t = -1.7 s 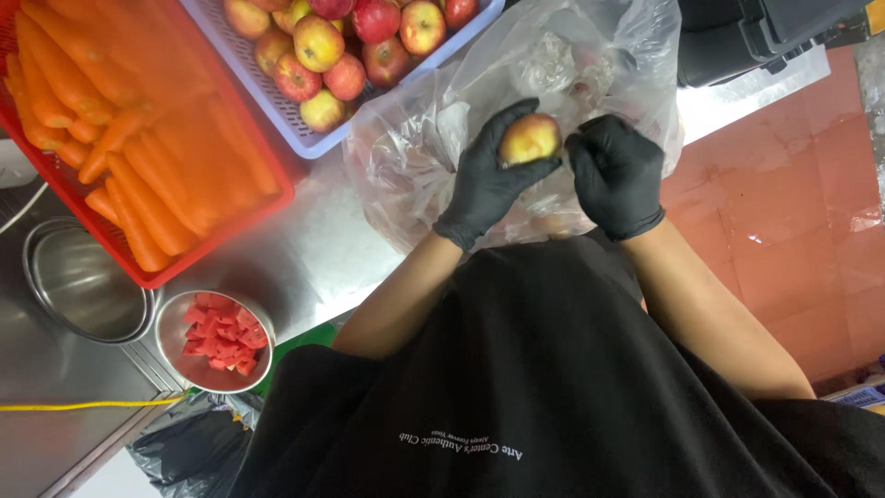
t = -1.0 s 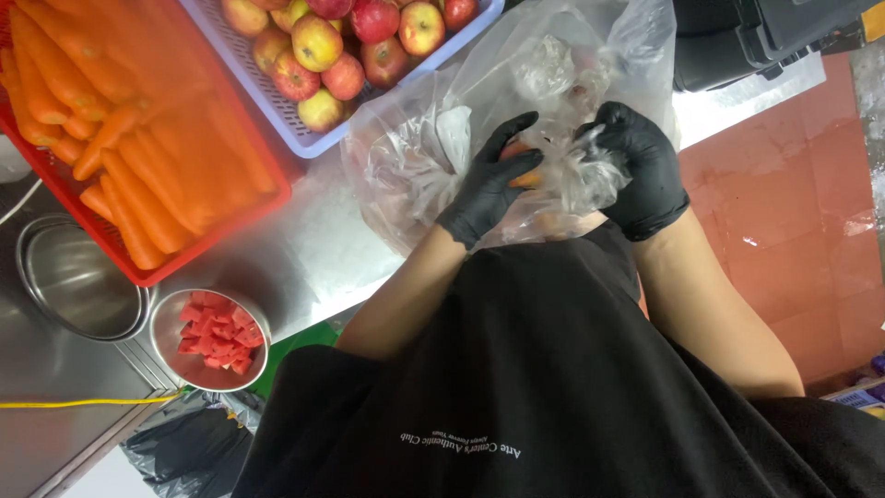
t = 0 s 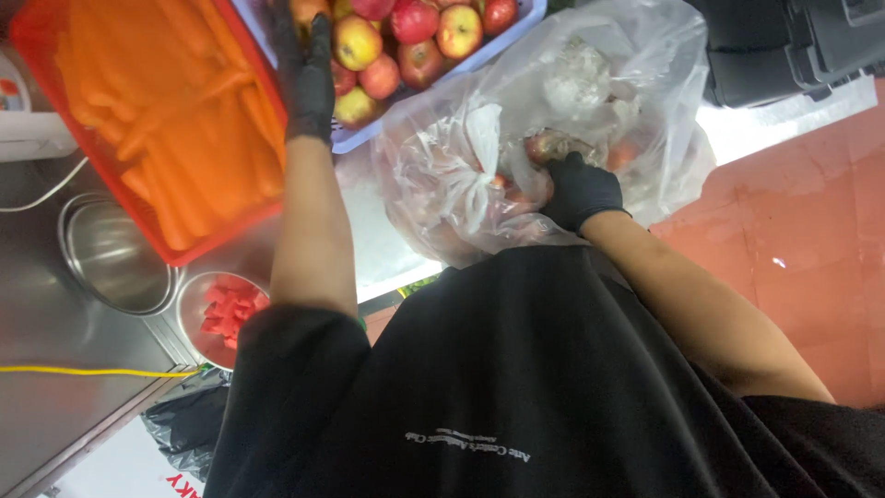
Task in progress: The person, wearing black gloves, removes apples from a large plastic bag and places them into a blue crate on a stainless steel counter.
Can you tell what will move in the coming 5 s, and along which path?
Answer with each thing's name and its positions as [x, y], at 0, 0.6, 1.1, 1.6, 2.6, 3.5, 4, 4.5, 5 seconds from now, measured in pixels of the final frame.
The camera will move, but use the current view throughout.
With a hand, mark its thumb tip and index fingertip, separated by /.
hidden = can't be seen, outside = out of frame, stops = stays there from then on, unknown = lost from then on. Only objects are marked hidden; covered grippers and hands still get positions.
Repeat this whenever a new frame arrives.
red-yellow apple: [308, 8] outside stops
red-yellow apple: [550, 148] [581, 141] [567, 150] [567, 139] [325, 38] hidden hidden hidden hidden
clear plastic wrapper: [567, 147] [596, 132] [599, 125] [591, 171] hidden hidden hidden hidden hidden
left hand: [319, 22]/outside [563, 139]/[576, 112] [600, 187]/[582, 129] [565, 157]/[565, 112] [349, 29]/outside outside outside outside outside
right hand: [536, 202]/[546, 165] [600, 150]/[608, 108] [621, 109]/[612, 111] [610, 129]/[594, 130] [535, 165]/[536, 157] [513, 178]/[525, 135] [504, 157]/[514, 110] [501, 137]/[518, 106] [554, 136]/[559, 116]

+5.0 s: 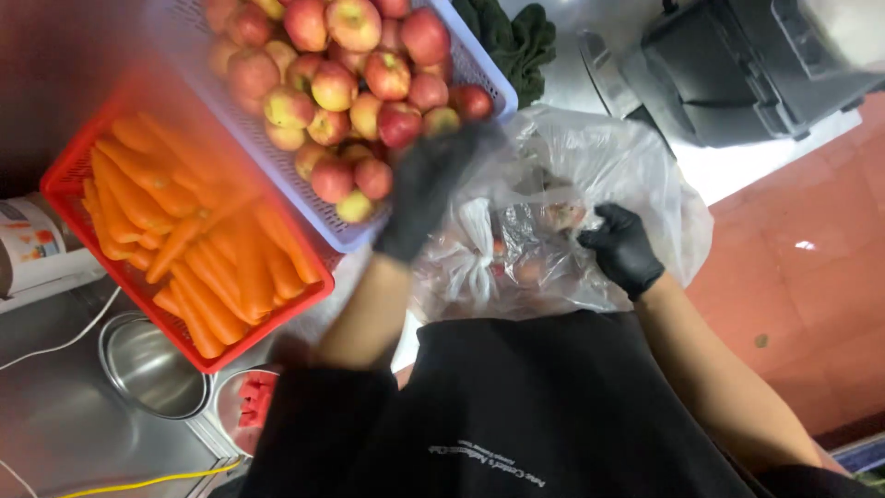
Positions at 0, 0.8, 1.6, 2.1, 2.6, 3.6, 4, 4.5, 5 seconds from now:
red apple with pale green patch: [561, 216] [554, 242] [545, 251] [562, 263] [568, 270] [549, 255] [512, 264] [371, 208] [383, 189]
clear plastic wrapper: [567, 217] [557, 234] [578, 249] [587, 232] [606, 250] [602, 246] [625, 239] [579, 209] [577, 205]
left hand: [463, 151]/[476, 135] [537, 233]/[548, 241] [551, 268]/[543, 230] [559, 284]/[560, 239] [566, 284]/[561, 244] [556, 280]/[541, 234] [494, 265]/[528, 248] [400, 202]/[353, 184] [455, 215]/[434, 195]
right hand: [580, 233]/[581, 212] [564, 294]/[562, 257] [591, 284]/[591, 254] [598, 254]/[591, 253] [629, 242]/[617, 234] [602, 251]/[593, 243] [646, 232]/[640, 226] [568, 240]/[579, 208] [566, 235]/[567, 216]

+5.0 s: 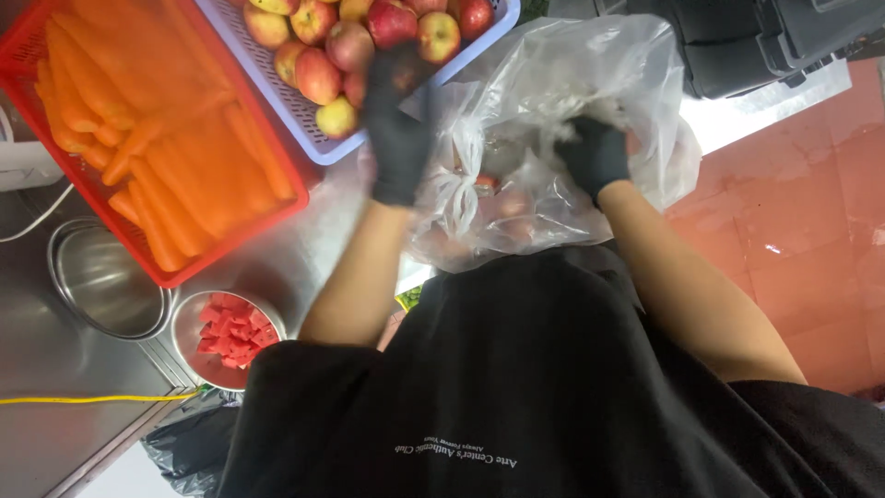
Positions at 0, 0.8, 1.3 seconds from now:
left hand: [433, 84]/[411, 53] [596, 165]/[603, 115] [537, 179]/[529, 161]
right hand: [552, 148]/[555, 128] [599, 123]/[594, 124] [644, 185]/[639, 170]

